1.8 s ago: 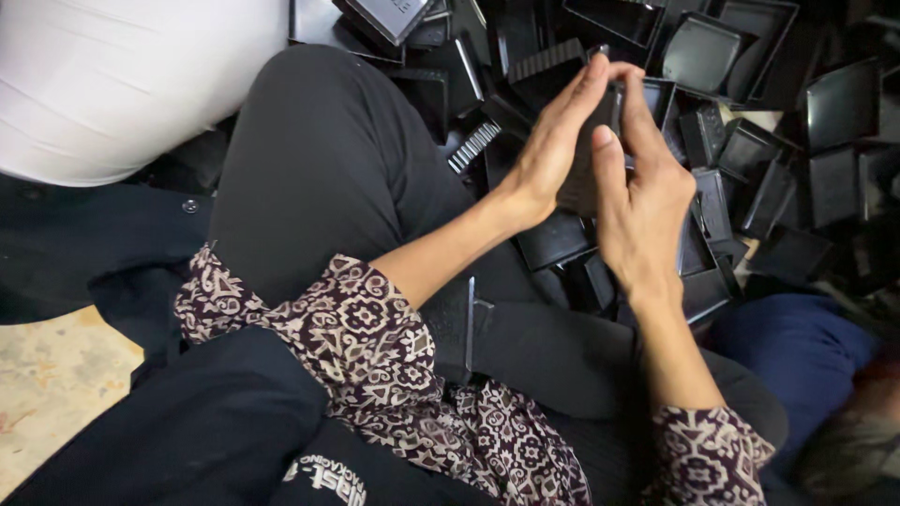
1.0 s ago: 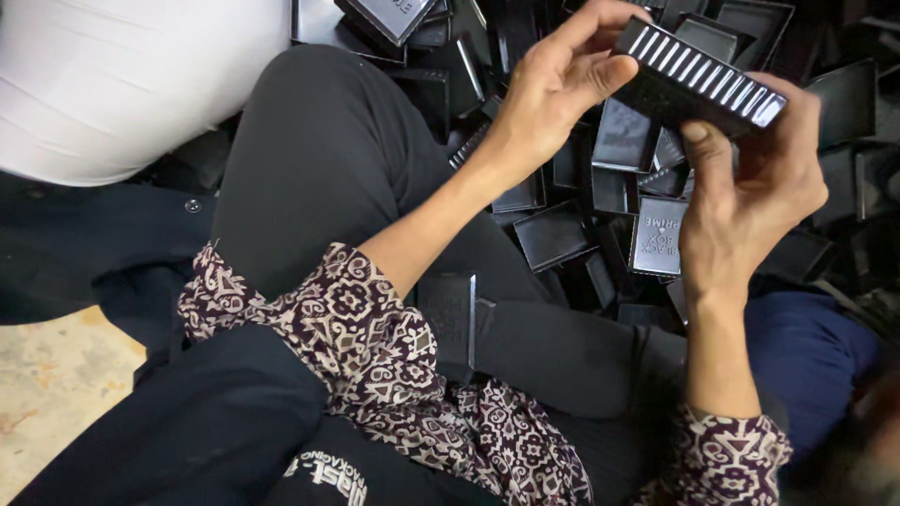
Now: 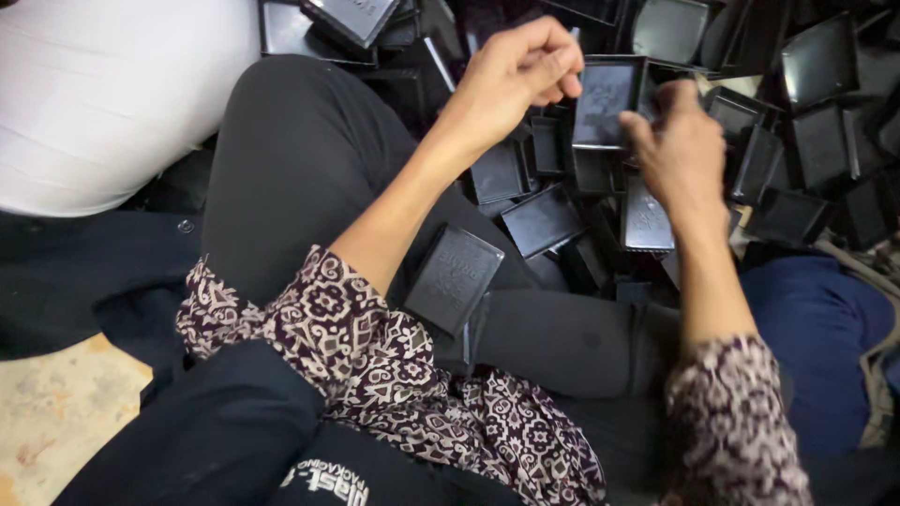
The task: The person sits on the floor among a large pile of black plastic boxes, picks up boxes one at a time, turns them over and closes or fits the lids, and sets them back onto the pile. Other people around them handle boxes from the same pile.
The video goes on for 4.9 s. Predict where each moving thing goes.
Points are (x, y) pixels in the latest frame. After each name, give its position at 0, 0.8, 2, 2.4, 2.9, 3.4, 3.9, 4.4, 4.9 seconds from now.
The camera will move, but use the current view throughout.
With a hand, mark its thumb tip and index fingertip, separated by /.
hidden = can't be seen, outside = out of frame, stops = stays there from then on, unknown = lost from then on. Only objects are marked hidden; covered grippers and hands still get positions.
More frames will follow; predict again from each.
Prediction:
black plastic box: (450, 344) (450, 344) (450, 344) (450, 344) (450, 344) (448, 330) (445, 316) (650, 413) outside
black plastic box: (454, 278) (454, 278) (454, 278) (454, 278) (454, 278) (438, 277) (444, 293) (656, 407) outside
black plastic box: hidden (569, 112) (565, 101) (590, 24) (614, 125) (466, 333) (458, 341) (625, 433) outside
left hand: (570, 54)/(572, 69) (572, 16)/(609, 63) (548, 34)/(597, 48) outside outside outside outside/(550, 2) (600, 176)/(600, 178) (581, 443)/(621, 429)
right hand: (621, 107)/(652, 88) (668, 81)/(690, 16) (567, 82)/(595, 69) (603, 82)/(641, 21) (675, 125)/(661, 113) (471, 303)/(483, 247) (466, 327)/(475, 252) (662, 437)/(690, 373) outside/(736, 485)

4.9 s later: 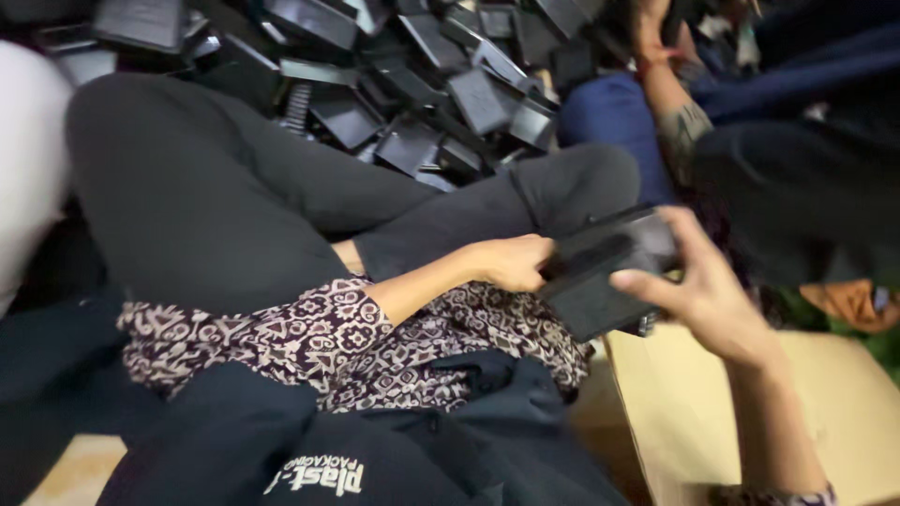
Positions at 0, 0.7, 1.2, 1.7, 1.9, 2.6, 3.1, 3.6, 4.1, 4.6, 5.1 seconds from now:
black plastic box: (607, 256) (652, 288) hidden hidden hidden hidden hidden hidden hidden hidden hidden
black plastic box: (607, 242) (653, 279) hidden hidden hidden hidden hidden hidden hidden hidden hidden
black plastic box: (598, 292) (639, 321) hidden hidden hidden hidden hidden hidden hidden hidden hidden
left hand: (541, 291)/(561, 266) (557, 297)/(586, 264) (533, 232)/(549, 224) (523, 166)/(531, 161) (491, 93)/(498, 90) (400, 42)/(409, 48) (416, 80)/(424, 85) (410, 64)/(418, 68) (418, 69)/(425, 71) (423, 72)/(429, 76) (406, 51)/(412, 56)
right hand: (613, 278)/(632, 223) (663, 321)/(696, 280) (854, 469)/(864, 437) (797, 313)/(807, 291) (695, 204)/(700, 186) (497, 1)/outside (532, 2)/outside (523, 7)/outside (515, 5)/outside outside outside

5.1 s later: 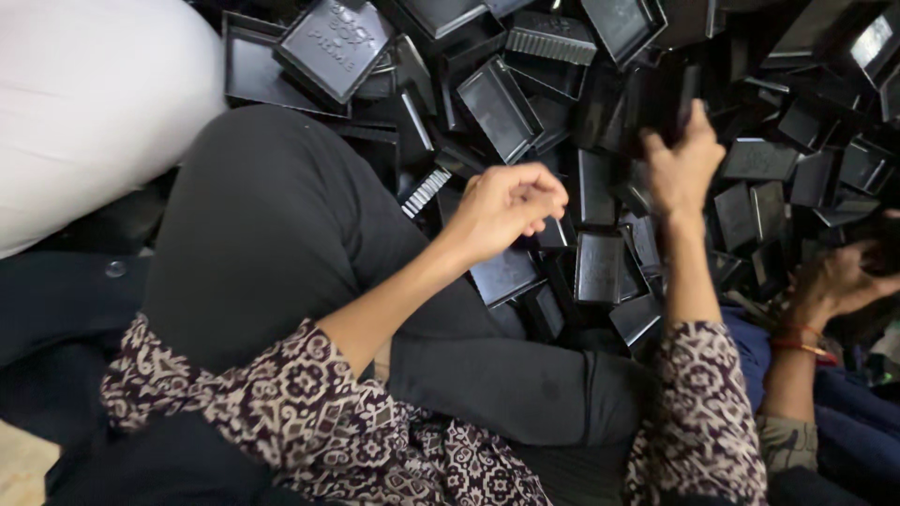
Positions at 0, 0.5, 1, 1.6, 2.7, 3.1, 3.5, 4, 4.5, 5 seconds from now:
black plastic box: (664, 101) (517, 181) (541, 185) (519, 192) (413, 356) stops
black plastic box: hidden hidden hidden hidden hidden hidden (557, 166) (566, 236) (534, 196) (534, 198)
black plastic box lid: hidden hidden hidden hidden hidden hidden hidden (662, 238) (683, 183) (555, 196)
left hand: (562, 197)/(564, 199) (515, 112)/(539, 99) (510, 117)/(548, 124) (501, 111)/(534, 127) (502, 93)/(526, 116) (525, 137)/(535, 152) (526, 161)/(551, 139) (534, 141)/(582, 163) (527, 118)/(569, 140) (531, 128)/(555, 137)
right hand: (646, 128)/(673, 95) (512, 224)/(543, 152) (545, 198)/(572, 136) (505, 220)/(550, 146) (563, 215)/(569, 198) (623, 152)/(646, 137) (656, 167)/(638, 159) (650, 221)/(680, 219) (682, 167)/(699, 164) (561, 182)/(570, 161)

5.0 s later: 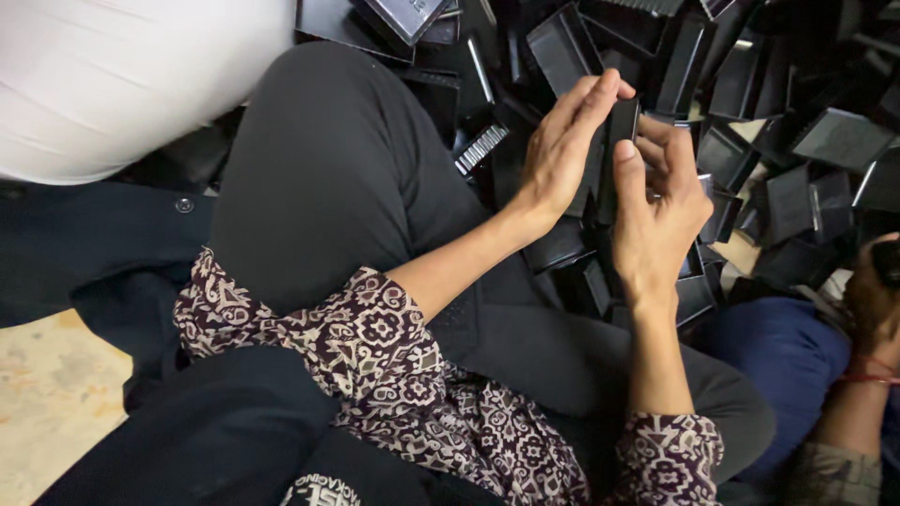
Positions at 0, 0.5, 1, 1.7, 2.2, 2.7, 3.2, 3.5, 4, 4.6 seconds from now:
black plastic box: (598, 157) (597, 154) (595, 109) (471, 309) (464, 333) stops
black plastic box lid: (620, 157) (608, 134) hidden hidden hidden hidden hidden hidden hidden hidden
black plastic box: hidden hidden hidden hidden hidden (682, 115) (591, 124) (584, 125) (586, 119) (656, 84)
black plastic box lid: hidden hidden hidden hidden hidden hidden (679, 139) (626, 114) (604, 110) hidden
left hand: (601, 82)/(624, 96) (590, 85)/(622, 103) (551, 34)/(586, 62) outside (595, 51)/(609, 78) (584, 62)/(605, 60) (591, 52)/(628, 62) (587, 57)/(625, 70) (577, 51)/(615, 63) (593, 41)/(617, 20)
right hand: (630, 141)/(641, 120) (609, 146)/(617, 128) (593, 168)/(643, 120) (502, 276)/(505, 235) (643, 159)/(664, 130) (714, 121)/(703, 91) (693, 132)/(713, 145) (621, 120)/(650, 124) (600, 135)/(628, 101) (658, 136)/(700, 89)

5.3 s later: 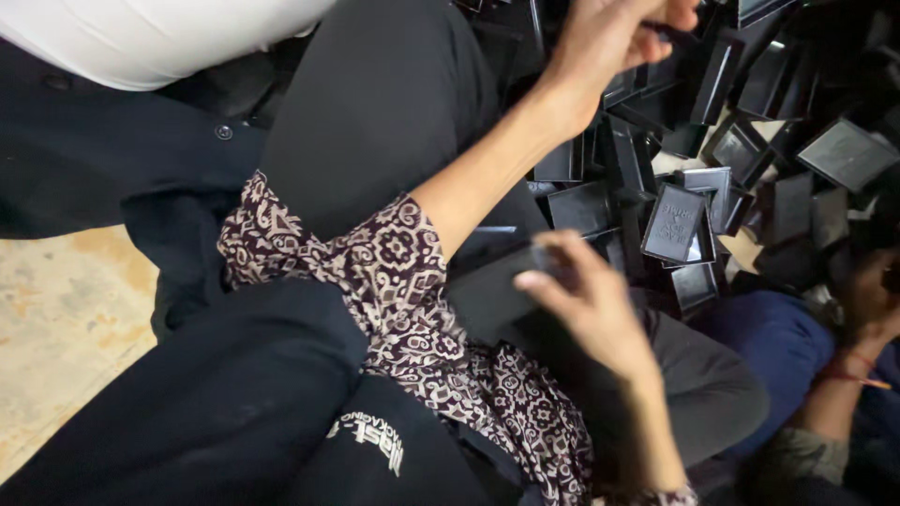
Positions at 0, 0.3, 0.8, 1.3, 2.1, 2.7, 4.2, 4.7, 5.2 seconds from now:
black plastic box: (481, 247) (481, 280) hidden hidden hidden hidden hidden hidden hidden
black plastic box: (499, 291) (477, 310) hidden hidden hidden hidden hidden hidden hidden
black plastic box: hidden hidden hidden hidden hidden (662, 86) (683, 98) (649, 140) (641, 130)
black plastic box lid: hidden hidden hidden hidden hidden hidden (740, 143) (683, 128) (646, 132)
left hand: outside/(678, 9) outside/(688, 13) outside/(669, 13) (669, 6)/(686, 30) (655, 35)/(654, 63) (678, 82)/(653, 38) (661, 5)/(696, 44) (675, 50)/(703, 73) (651, 49)/(668, 104)
right hand: (522, 281)/(533, 250) (467, 317)/(477, 224) (791, 384)/outside (832, 295)/(899, 268) (761, 187)/(763, 176) (615, 151)/(622, 144) (732, 134)/(769, 118) (681, 137)/(711, 116) (624, 134)/(653, 106)

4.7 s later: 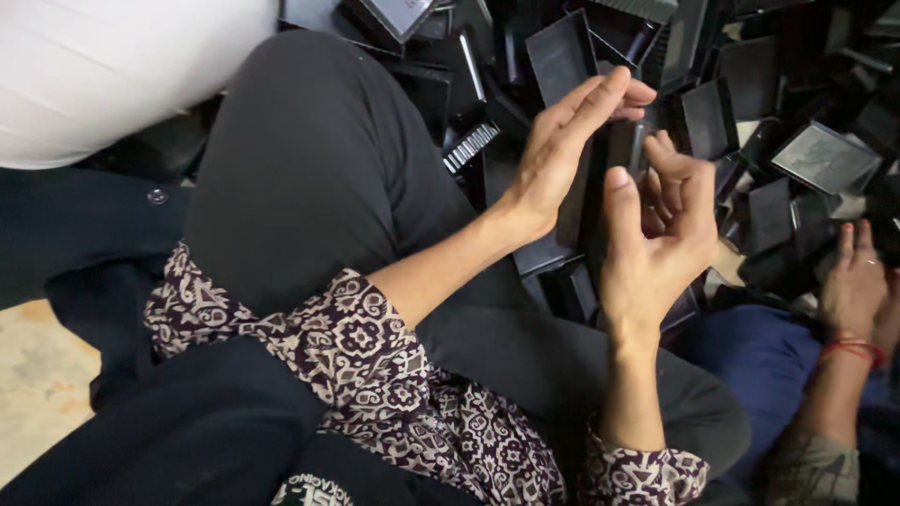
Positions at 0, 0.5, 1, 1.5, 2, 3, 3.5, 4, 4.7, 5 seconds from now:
black plastic box: (591, 176) (583, 165) (694, 136) (438, 343) stops
black plastic box lid: (626, 162) (594, 162) hidden hidden hidden hidden hidden hidden hidden hidden
black plastic box: hidden hidden hidden (717, 131) (689, 117) (601, 153) (579, 127) (585, 137) (595, 143) (586, 157)
black plastic box lid: hidden hidden hidden hidden hidden (734, 89) (614, 120) (618, 127) (607, 140) (596, 141)
left hand: (610, 82)/(648, 98) (590, 78)/(618, 128) (649, 89)/(667, 87) outside/(583, 22) (600, 80)/(601, 82) (614, 95)/(626, 98) (583, 43)/(624, 71) (595, 54)/(633, 83) (595, 81)/(627, 99) (580, 85)/(610, 102)
right hand: (623, 171)/(654, 148) (568, 169)/(596, 137) (691, 168)/(736, 150) (464, 316)/(450, 275) (659, 131)/(688, 122) (759, 126)/(774, 101) (604, 145)/(652, 98) (610, 148)/(650, 107) (590, 146)/(633, 100) (582, 170)/(628, 95)

